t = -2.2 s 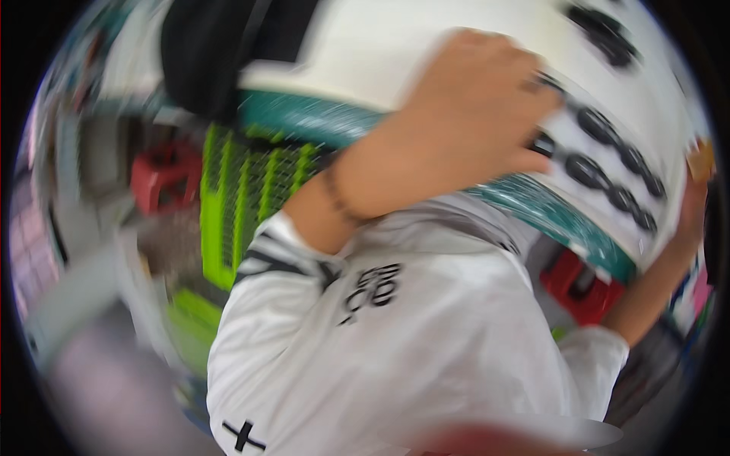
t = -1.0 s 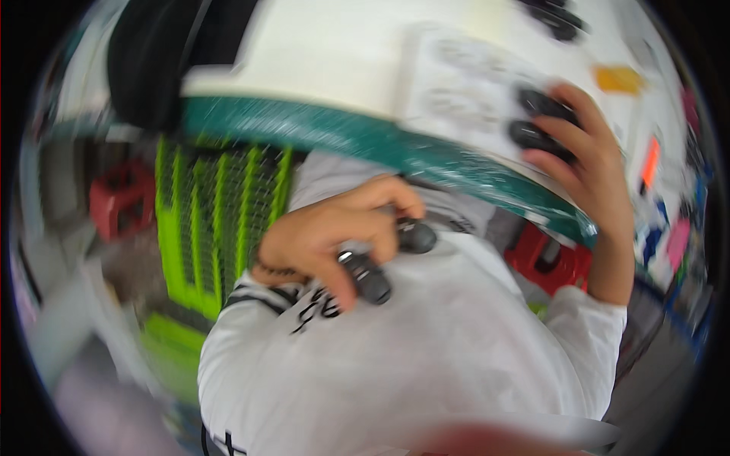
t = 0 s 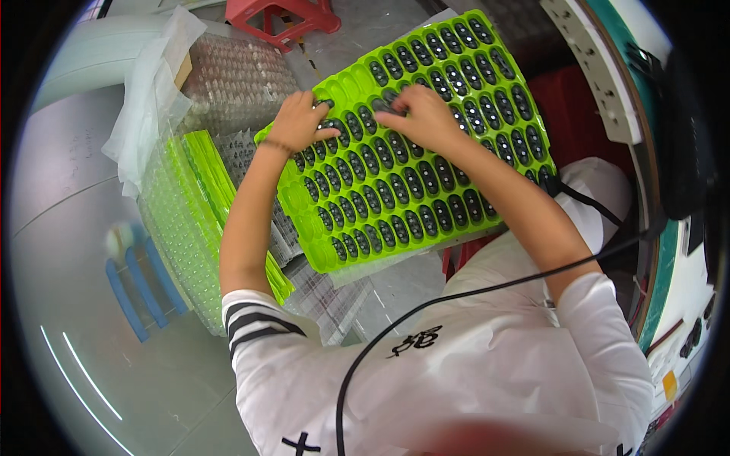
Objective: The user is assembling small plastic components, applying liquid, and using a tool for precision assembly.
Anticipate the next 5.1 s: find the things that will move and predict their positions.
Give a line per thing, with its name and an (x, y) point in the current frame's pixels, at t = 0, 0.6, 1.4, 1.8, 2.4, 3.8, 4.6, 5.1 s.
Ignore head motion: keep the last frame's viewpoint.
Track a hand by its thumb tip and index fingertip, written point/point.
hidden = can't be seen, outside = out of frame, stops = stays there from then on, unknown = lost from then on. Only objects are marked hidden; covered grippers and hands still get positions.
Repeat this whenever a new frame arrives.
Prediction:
pair of black oval plastic parts: (324, 114) (333, 98) (326, 101) (326, 98) hidden hidden hidden hidden
pair of black oval plastic parts: (388, 105) (357, 79) (367, 77) (363, 78) hidden hidden hidden hidden
pair of black oval plastic parts: hidden hidden hidden hidden hidden (637, 400) (621, 432) (610, 377)
left hand: (336, 132)/(324, 111) (328, 119)/(333, 94) (319, 122)/(327, 107) (318, 115)/(336, 105) (350, 116)/(355, 102) (619, 395)/(635, 385) (587, 437)/(599, 408) (582, 379)/(576, 343)
right hand: (382, 121)/(404, 113) (347, 94)/(362, 84) (377, 88)/(372, 86) (368, 81)/(366, 76) (543, 278)/(543, 269) (610, 410)/(626, 407) stops

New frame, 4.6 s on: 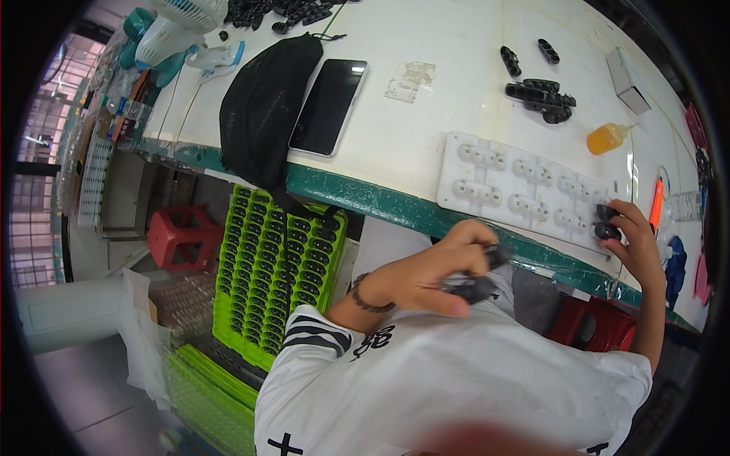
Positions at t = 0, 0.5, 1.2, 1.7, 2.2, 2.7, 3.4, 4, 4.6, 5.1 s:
pair of black oval plastic parts: (481, 274) (394, 268) (296, 310) (226, 322) (229, 319) (228, 316) (225, 316) (211, 316) hidden hidden
pair of black oval plastic parts: (607, 221) (602, 223) (440, 286) (298, 286) (314, 274) (315, 276) (311, 276) (268, 296) (243, 296) (239, 297)
left hand: (457, 324)/(473, 288) (385, 297)/(394, 281) (322, 308)/(312, 304) (234, 333)/(226, 321) (226, 326)/(229, 320) (225, 325)/(229, 319) (229, 327)/(231, 321) (264, 296)/(259, 297) (231, 299)/(225, 305) (226, 303)/(226, 311)
right hand: (605, 247)/(615, 224) (599, 247)/(608, 226) (453, 304)/(445, 283) (295, 279)/(296, 285) (309, 271)/(315, 276) (309, 273)/(315, 278) (306, 272)/(312, 277) (270, 309)/(272, 299) (249, 301)/(246, 292) (242, 301)/(246, 293)

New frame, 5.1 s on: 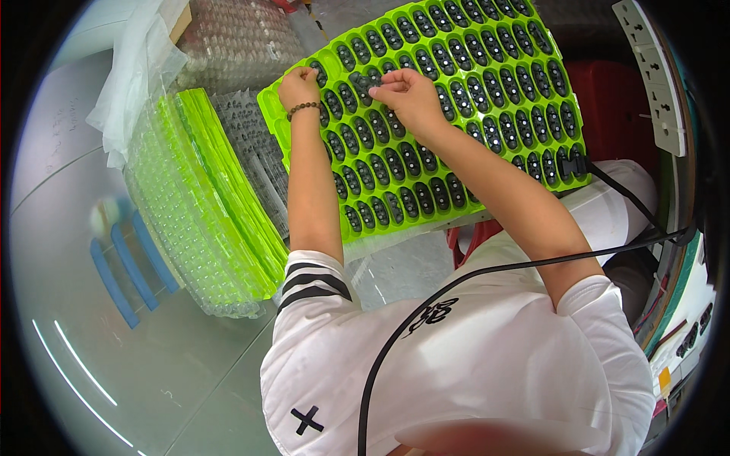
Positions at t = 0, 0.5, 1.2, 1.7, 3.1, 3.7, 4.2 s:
green plastic tray of black parts: (428, 116) (428, 116) (447, 113) (437, 125) (427, 112) (448, 109) (476, 109)
pair of black oval plastic parts: (365, 83) (320, 67) hidden hidden hidden hidden hidden
left hand: (317, 66)/(306, 75) (332, 67)/(307, 73) (272, 101)/(265, 114) (294, 178)/(313, 171) (351, 212)/(363, 208) (486, 180)/(500, 190) (467, 217)/(477, 222)
right hand: (366, 93)/(379, 85) (402, 121)/(403, 93) (578, 143)/(587, 136) (575, 100)/(546, 109) (525, 110)/(502, 103) (559, 137)/(556, 112) (546, 184)/(552, 160)

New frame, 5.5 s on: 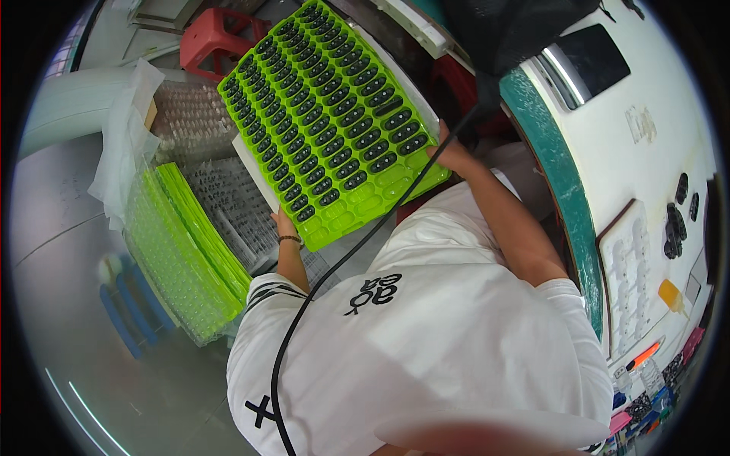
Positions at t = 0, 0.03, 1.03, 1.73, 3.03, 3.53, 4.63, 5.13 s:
green plastic tray of black parts: (328, 125) (329, 126) (340, 84) stops
black oval plastic shell: hidden hidden hidden (656, 176) (661, 180) (639, 213) (633, 229) (634, 228)
black oval plastic shell: hidden hidden hidden (659, 236) (645, 255) (641, 258) (638, 268) (638, 267)
black oval plastic shell: hidden hidden hidden hidden (664, 261) (664, 261) (664, 261) (651, 251)
left hand: (280, 201)/(275, 209) (279, 203)/(275, 211) (662, 206)/(675, 198) (654, 178)/(662, 172) (657, 186)/(660, 167) (641, 228)/(636, 210) (620, 225)/(634, 220) (643, 185)/(645, 177)
right hand: (423, 150)/(442, 119) (422, 150)/(441, 118) (659, 250)/(678, 236) (653, 257)/(651, 255) (634, 261)/(642, 238) (630, 265)/(640, 245) (627, 273)/(643, 255) (651, 256)/(658, 243)

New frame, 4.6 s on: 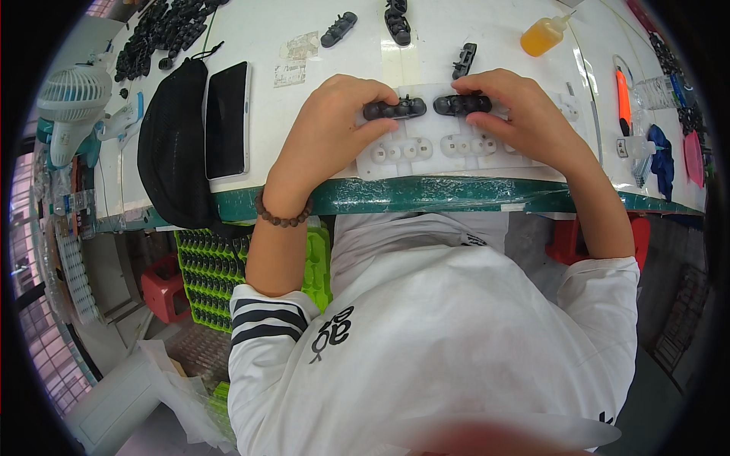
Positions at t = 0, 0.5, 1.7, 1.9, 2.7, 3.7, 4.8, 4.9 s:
black oval plastic shell: (395, 109) (352, 101) stops
black oval plastic shell: (462, 104) (425, 96) stops
black oval plastic shell: (338, 30) (338, 30) (406, 149) (397, 145) (354, 144) stops
black oval plastic shell: (464, 60) (463, 67) (466, 146) (463, 145) (427, 140) stops
black oval plastic shell: (398, 27) (398, 27) (398, 27) (398, 27) (371, 33) (476, 107) (381, 28) (380, 27)
black oval plastic shell: (396, 5) (396, 5) (396, 5) (396, 5) (434, 49) (467, 59) (531, 88) (535, 92)
left hand: (390, 124)/(392, 100) (366, 68)/(364, 59) (394, 169)/(396, 149) (395, 137)/(398, 122) (369, 45)/(362, 21) (460, 119)/(475, 89) (380, 40)/(394, 17) (381, 39)/(396, 16)
right hand: (475, 116)/(459, 85) (481, 64)/(467, 47) (484, 162)/(472, 141) (474, 159)/(462, 138) (447, 42)/(431, 38) (469, 69)/(459, 55) (522, 90)/(498, 50) (528, 97)/(500, 53)

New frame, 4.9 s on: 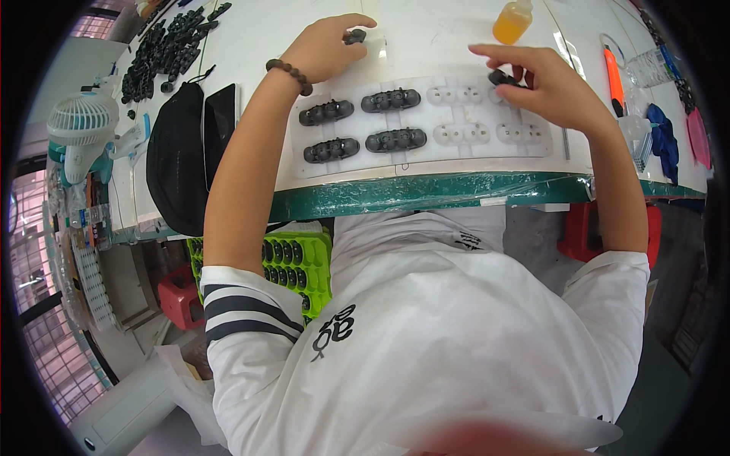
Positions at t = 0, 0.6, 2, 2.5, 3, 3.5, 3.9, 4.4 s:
black oval plastic shell: (396, 140) (396, 140) (396, 140) (396, 140) (405, 138) (409, 131) (361, 138) (375, 136)
black oval plastic shell: (354, 36) (449, 80) (454, 94) stops
black oval plastic shell: (504, 79) (524, 98) (510, 94) stops
black oval plastic shell: hidden hidden hidden (466, 79) (477, 133) (476, 133) (481, 132) (468, 133)
left hand: (357, 48)/(370, 24) (450, 97)/(472, 65) (318, 132)/(303, 107) (380, 178)/(373, 138) (401, 156)/(405, 123) (403, 149)/(413, 114) (371, 151)/(359, 102) (388, 154)/(390, 110)
right hand: (503, 86)/(467, 45) (510, 95)/(499, 63) outside (483, 106)/(459, 45) (483, 151)/(487, 132) (493, 145)/(481, 124) (502, 144)/(490, 121) (493, 149)/(479, 125)

